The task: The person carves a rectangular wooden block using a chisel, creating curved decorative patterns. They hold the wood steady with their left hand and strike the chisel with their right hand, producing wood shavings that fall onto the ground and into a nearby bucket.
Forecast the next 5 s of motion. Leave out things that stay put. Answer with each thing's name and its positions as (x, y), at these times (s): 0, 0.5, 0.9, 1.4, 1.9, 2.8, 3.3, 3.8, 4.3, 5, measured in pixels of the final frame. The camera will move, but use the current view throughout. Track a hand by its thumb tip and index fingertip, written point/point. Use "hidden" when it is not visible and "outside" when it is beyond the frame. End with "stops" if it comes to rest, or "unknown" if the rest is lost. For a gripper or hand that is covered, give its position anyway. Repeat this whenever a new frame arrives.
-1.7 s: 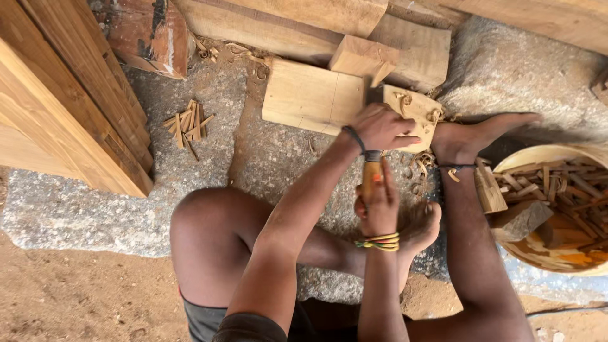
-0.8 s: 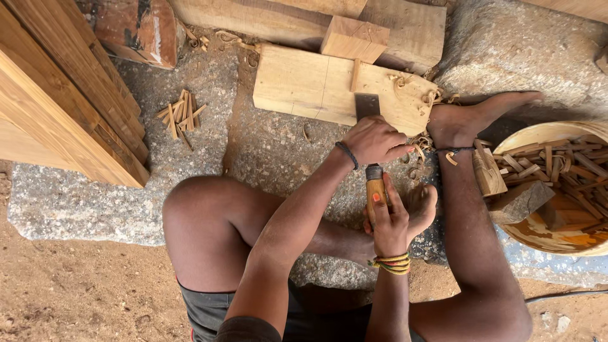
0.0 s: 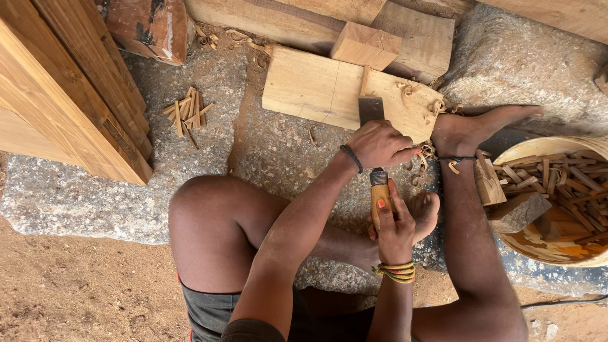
wide chisel with wooden handle: (378, 171) (375, 169) (369, 165) (366, 146) (360, 133) (389, 167) (392, 172) (372, 171) (370, 169) (362, 150)
left hand: (417, 154)/(402, 149) (414, 149)/(392, 146) (413, 146)/(389, 144) (409, 132)/(383, 129) (405, 119)/(391, 106) (359, 104)/(355, 81) (360, 98)/(350, 71) (410, 165)/(403, 147) (407, 151)/(385, 149) (404, 138)/(382, 132)
right hand: (381, 203)/(390, 181) (376, 201)/(385, 178) (367, 195)/(378, 173) (363, 176)/(377, 154) (357, 158)/(373, 139) (379, 204)/(395, 186) (384, 209)/(397, 191) (374, 203)/(380, 183) (371, 202)/(379, 181) (354, 180)/(370, 162)

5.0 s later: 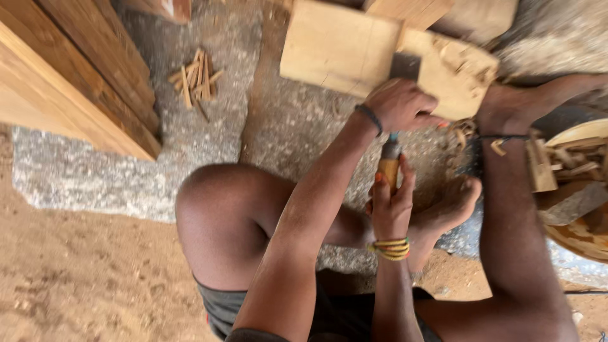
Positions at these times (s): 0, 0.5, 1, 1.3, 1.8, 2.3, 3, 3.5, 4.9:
wide chisel with wooden handle: (392, 139) (392, 119) (423, 154) (414, 164) (410, 160) (404, 159) (392, 133) (385, 119) (417, 166)
left hand: (443, 126)/(416, 116) (445, 105)/(420, 96) (475, 147)/(460, 134) (461, 155)/(444, 141) (457, 145)/(438, 134) (453, 139)/(420, 135) (441, 125)/(413, 109) (434, 107)/(411, 93) (389, 72)/(384, 59)
right hand: (382, 175)/(401, 154) (382, 153)/(399, 136) (422, 187)/(432, 165) (416, 200)/(423, 176) (417, 198)/(423, 173) (408, 197)/(415, 172) (384, 168)/(401, 148) (376, 150)/(393, 131) (406, 208)/(423, 188)

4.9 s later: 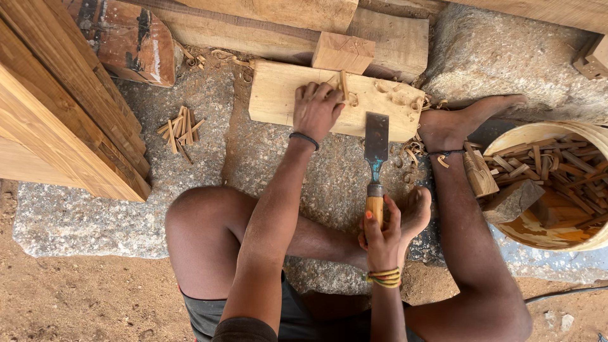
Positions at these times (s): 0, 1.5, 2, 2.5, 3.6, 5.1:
wide chisel with wooden handle: (375, 177) (361, 176) (359, 174) (360, 173) (354, 165) (354, 149)
left hand: (343, 105)/(337, 95) (396, 163)/(380, 155) (395, 159)/(378, 153) (396, 158)/(378, 153) (390, 146)/(370, 143) (391, 125)/(380, 124)
right hand: (371, 214)/(385, 196) (367, 209)/(371, 191) (368, 206)/(369, 188) (369, 204)/(369, 188) (351, 197)/(362, 181) (346, 179)/(359, 168)

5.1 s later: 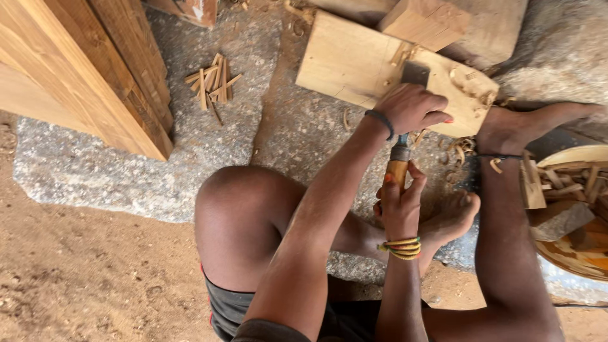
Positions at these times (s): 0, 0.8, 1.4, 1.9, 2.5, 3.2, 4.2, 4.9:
wide chisel with wooden handle: (402, 141) (394, 131) (421, 159) (433, 179) (424, 176) (414, 177) (414, 175) (409, 167)
small thin wooden peg: (410, 54) (409, 61) (408, 67) (406, 68) (413, 72) stops
left hand: (450, 120)/(433, 114) (428, 109)/(426, 92) (399, 99)/(398, 74) (397, 89)/(388, 69) (446, 156)/(460, 110) (455, 170)/(435, 154) (456, 170)/(432, 154) (453, 145)/(441, 141)
right hand: (391, 175)/(405, 164) (395, 159)/(400, 147) (407, 196)/(410, 188) (432, 218)/(438, 203) (424, 221)/(432, 197) (418, 214)/(426, 190) (418, 214)/(426, 190) (412, 205)/(421, 181)

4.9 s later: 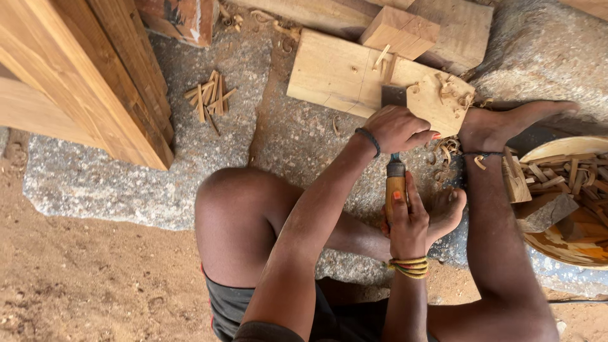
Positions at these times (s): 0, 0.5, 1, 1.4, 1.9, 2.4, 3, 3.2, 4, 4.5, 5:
wide chisel with wooden handle: (395, 159) (392, 153) (388, 150) (389, 145) (387, 135) (414, 168) (407, 171) (407, 169) (399, 161) (392, 158) (388, 145)
left hand: (434, 136)/(424, 134) (435, 139)/(413, 134) (431, 137)/(411, 129) (433, 128)/(412, 123) (431, 126)/(409, 117) (461, 160)/(446, 150) (451, 157)/(427, 151) (451, 156)/(435, 147) (445, 143)/(423, 140) (438, 141)/(413, 138) (434, 133)/(409, 129)
right hand: (399, 193)/(407, 171) (391, 187)/(402, 166) (385, 181)/(399, 161) (384, 176)/(399, 156) (383, 161)/(395, 142) (418, 199)/(424, 181) (413, 205)/(416, 187) (413, 204)/(416, 184) (400, 196)/(410, 175) (391, 187)/(403, 167) (385, 178)/(399, 160)

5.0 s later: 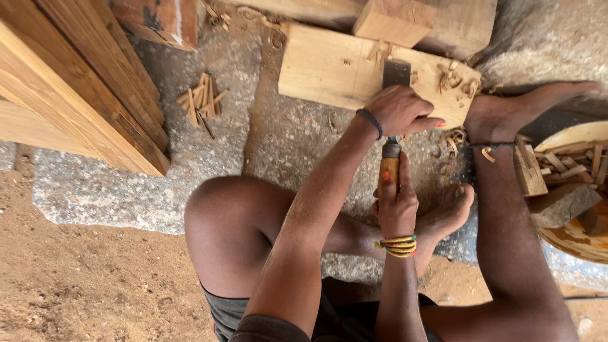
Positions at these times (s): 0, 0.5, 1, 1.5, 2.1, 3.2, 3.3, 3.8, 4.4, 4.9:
wide chisel with wooden handle: (392, 140) (392, 125) (447, 172) (420, 176) (421, 179) (390, 154) (388, 151) (385, 132) (406, 165) (403, 165)
small thin wooden peg: (389, 52) (387, 60) (384, 68) (382, 75) (381, 72) (386, 67) stops
left hand: (441, 126)/(415, 121) (442, 116)/(421, 110) (402, 110)/(393, 92) (379, 99)/(376, 78) (394, 93)/(379, 50) (432, 137)/(415, 133) (431, 135)/(412, 131) (428, 124)/(405, 115) (452, 156)/(430, 147) (448, 152)/(428, 143)
right hand: (388, 175)/(403, 155) (384, 159)/(401, 138) (427, 208)/(438, 194) (407, 215)/(423, 204) (411, 216)/(435, 203) (392, 192)/(402, 170) (388, 188)/(400, 165) (380, 163)/(396, 144) (408, 202)/(416, 179) (407, 204)/(415, 180)

